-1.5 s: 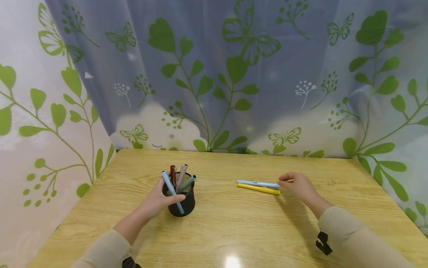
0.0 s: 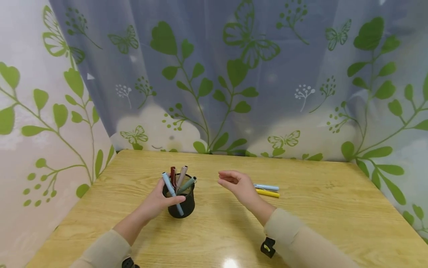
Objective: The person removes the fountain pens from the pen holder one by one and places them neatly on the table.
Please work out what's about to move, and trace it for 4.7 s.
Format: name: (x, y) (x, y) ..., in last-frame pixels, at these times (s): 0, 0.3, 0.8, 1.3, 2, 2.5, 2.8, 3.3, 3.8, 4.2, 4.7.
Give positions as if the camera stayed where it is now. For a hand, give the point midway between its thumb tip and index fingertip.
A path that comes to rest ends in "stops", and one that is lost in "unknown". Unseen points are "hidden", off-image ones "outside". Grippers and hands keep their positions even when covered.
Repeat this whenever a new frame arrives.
gray-green fountain pen: (187, 185) (187, 185) (187, 185) (188, 185) (193, 182) (197, 181) (201, 182) (206, 183) (211, 183) (210, 183) (216, 187)
right hand: (218, 174) (205, 175) (191, 176) (193, 176) (201, 176) (209, 175) (217, 178) (224, 183) (228, 182) (228, 182) (233, 185)

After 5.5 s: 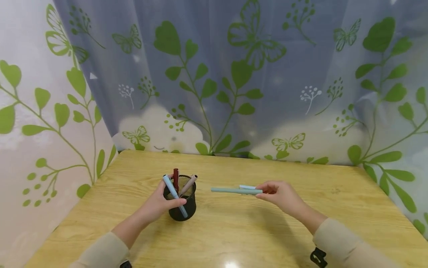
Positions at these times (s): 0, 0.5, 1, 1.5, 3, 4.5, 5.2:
gray-green fountain pen: (237, 191) (248, 190) (257, 196) (260, 197) (263, 199) stops
right hand: (253, 190) (264, 190) (272, 196) (275, 198) (277, 199) (278, 204) (278, 205)

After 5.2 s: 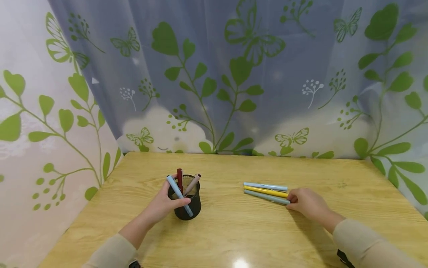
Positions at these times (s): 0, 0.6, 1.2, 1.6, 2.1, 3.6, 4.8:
right hand: (283, 202) (284, 200) (283, 199) (284, 199) (285, 199) (261, 191) (229, 187)

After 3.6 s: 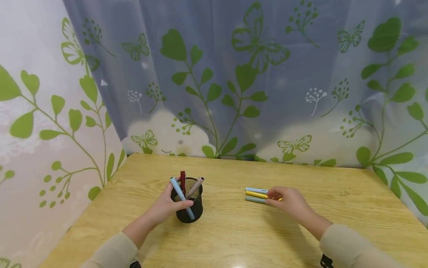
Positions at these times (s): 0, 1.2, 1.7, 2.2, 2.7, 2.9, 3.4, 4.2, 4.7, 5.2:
pale pink fountain pen: (193, 189) (193, 189) (193, 189) (193, 189) (193, 189) (193, 189) (193, 189) (200, 185) (208, 185) (212, 189)
right hand: (263, 196) (232, 191) (222, 189) (215, 186) (208, 181) (205, 178) (199, 178) (211, 174) (224, 181) (230, 188)

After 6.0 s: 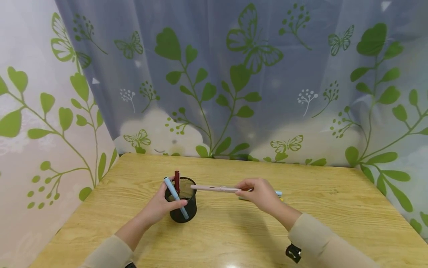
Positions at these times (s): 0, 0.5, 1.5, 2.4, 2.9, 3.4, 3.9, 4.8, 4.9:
pale pink fountain pen: (216, 189) (226, 191) (253, 199) (261, 205) stops
right hand: (234, 189) (244, 190) (269, 199) (276, 204) (277, 207) (276, 209) (278, 208) stops

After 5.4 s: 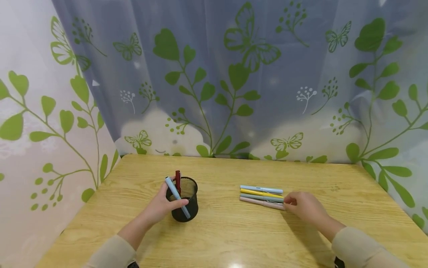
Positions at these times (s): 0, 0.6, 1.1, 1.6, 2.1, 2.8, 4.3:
light blue fountain pen: (177, 197) (177, 197) (177, 197) (177, 197) (177, 197) (178, 198) (194, 191)
right hand: (279, 202) (263, 194) (244, 188) (221, 182) (195, 180) (170, 177) (197, 182)

